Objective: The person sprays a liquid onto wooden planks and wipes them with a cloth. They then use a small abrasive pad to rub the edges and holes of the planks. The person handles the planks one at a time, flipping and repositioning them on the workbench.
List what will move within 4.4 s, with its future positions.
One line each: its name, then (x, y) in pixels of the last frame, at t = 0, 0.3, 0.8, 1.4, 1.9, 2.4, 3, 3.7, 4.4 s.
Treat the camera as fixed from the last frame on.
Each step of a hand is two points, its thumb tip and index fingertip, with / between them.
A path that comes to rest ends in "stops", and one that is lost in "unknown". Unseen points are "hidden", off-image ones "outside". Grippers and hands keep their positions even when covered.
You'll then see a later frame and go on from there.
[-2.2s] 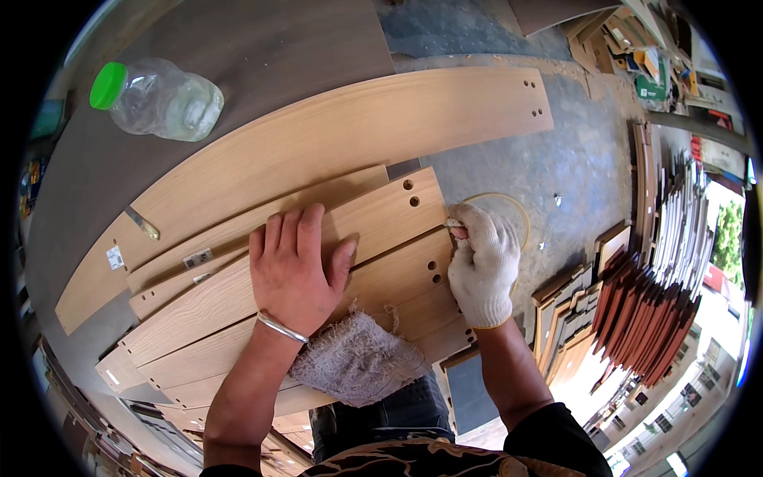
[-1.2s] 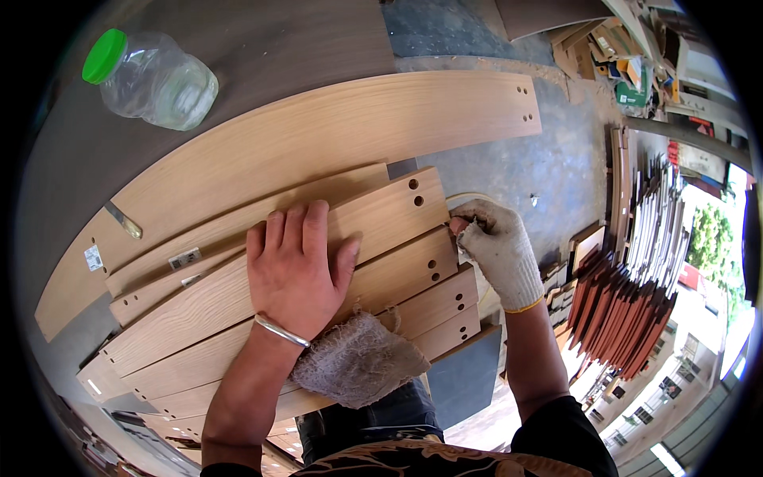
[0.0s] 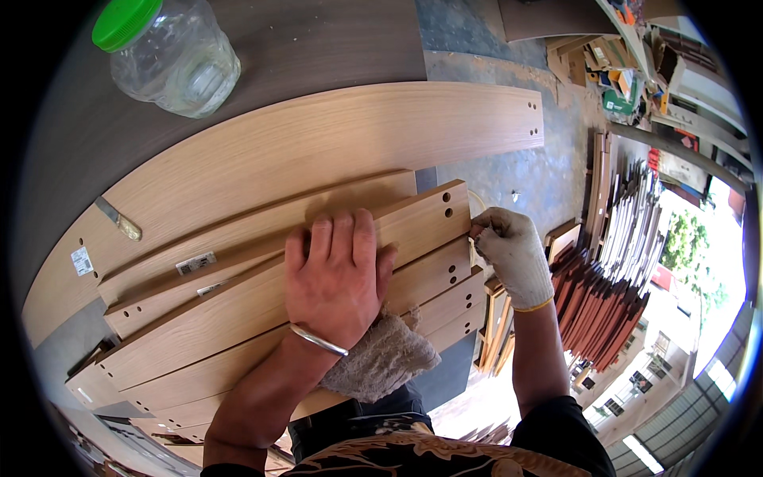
small abrasive pad: (472, 236) (472, 232) (466, 230) (511, 259) (505, 290) (476, 274) (493, 269) (205, 400) (191, 424)
left hand: (385, 251)/(363, 211) (383, 248)/(362, 209) (377, 241)/(358, 206) (376, 284)/(398, 250) (435, 229)/(452, 170) (247, 270)/(216, 234) (293, 361)/(252, 347) (311, 357)/(287, 319) (296, 360)/(260, 347)
right hand: (482, 233)/(471, 229) (477, 230)/(469, 228) (475, 229)/(464, 226) (519, 254)/(501, 261) (511, 289)/(492, 295) (479, 276)/(468, 275) (515, 271)/(488, 263) (208, 404)/(198, 394) (194, 427)/(182, 414)

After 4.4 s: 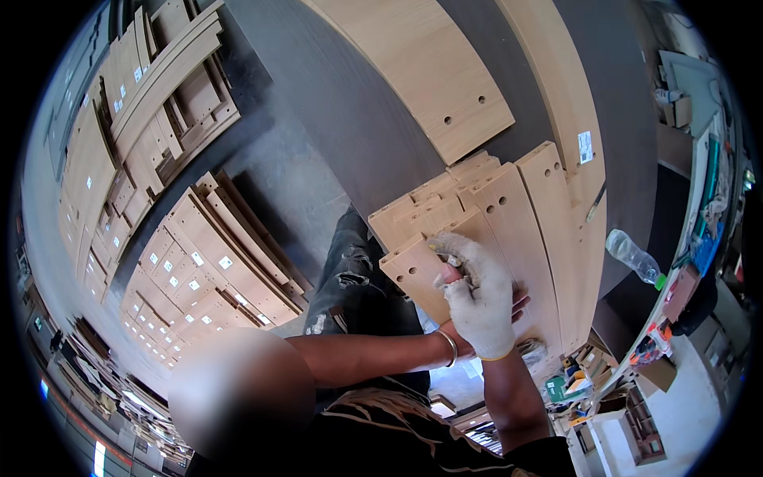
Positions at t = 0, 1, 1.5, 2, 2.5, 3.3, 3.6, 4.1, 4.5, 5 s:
small abrasive pad: (451, 261) (451, 246) (443, 246) (444, 250) (444, 242) (475, 253) (458, 245) (454, 247) (454, 247) (453, 235)
left hand: (497, 321)/(523, 302) (503, 337)/(522, 321) (505, 342)/(524, 326) (504, 344)/(523, 329) (506, 343)/(523, 329) (504, 341)/(519, 326) (504, 341)/(519, 327) (507, 340)/(520, 325) (505, 342)/(515, 329) (515, 336)/(533, 322)
right hand: (449, 266)/(445, 239) (456, 257)/(455, 236) (456, 258)/(442, 235) (458, 256)/(444, 237) (458, 253)/(444, 236) (464, 257)/(465, 241) (449, 249)/(450, 233) (450, 253)/(450, 241) (451, 250)/(449, 239) (452, 241)/(447, 227)

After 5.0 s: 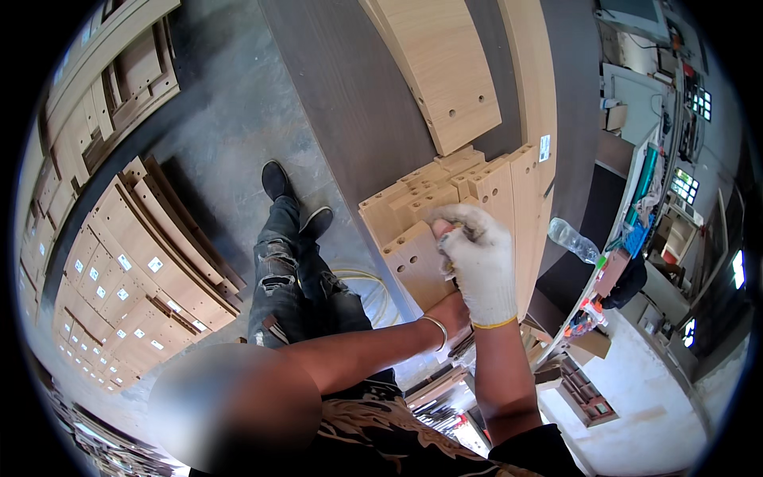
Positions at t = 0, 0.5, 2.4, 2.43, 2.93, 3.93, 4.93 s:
small abrasive pad: (442, 223) (438, 228) (439, 232) (439, 232) (436, 213) (505, 221) (522, 136)
left hand: (475, 317)/(489, 302) (467, 307)/(485, 290) (469, 319)/(480, 301) (468, 319)/(479, 301) (469, 312)/(486, 296) (453, 312)/(461, 297) (445, 302)/(471, 279)
right hand: (441, 229)/(435, 215) (439, 235)/(438, 222) (444, 238)/(438, 227) (443, 238)/(438, 226) (440, 224)/(432, 211) (510, 225)/(500, 213) (567, 190)/(580, 176)

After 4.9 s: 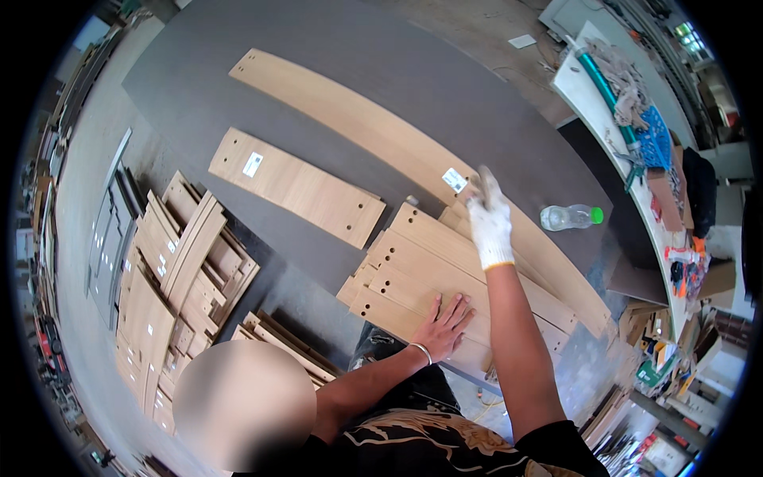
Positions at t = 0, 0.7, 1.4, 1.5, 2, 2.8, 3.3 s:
grey-brown cloth rag: (492, 367) (519, 346) (516, 450) (512, 449) (495, 454) outside (505, 468)
left hand: (459, 337)/(470, 310) (453, 305)/(462, 274) (445, 290)/(464, 272) (447, 293)/(467, 276) (465, 309)/(488, 291) (453, 332)/(486, 314) (485, 283)/(511, 257)
right hand: (467, 201)/(479, 177) (486, 353)/(508, 341) (516, 460)/(519, 441) (510, 461)/(514, 443) (492, 473)/(498, 455) outside outside/(503, 475)

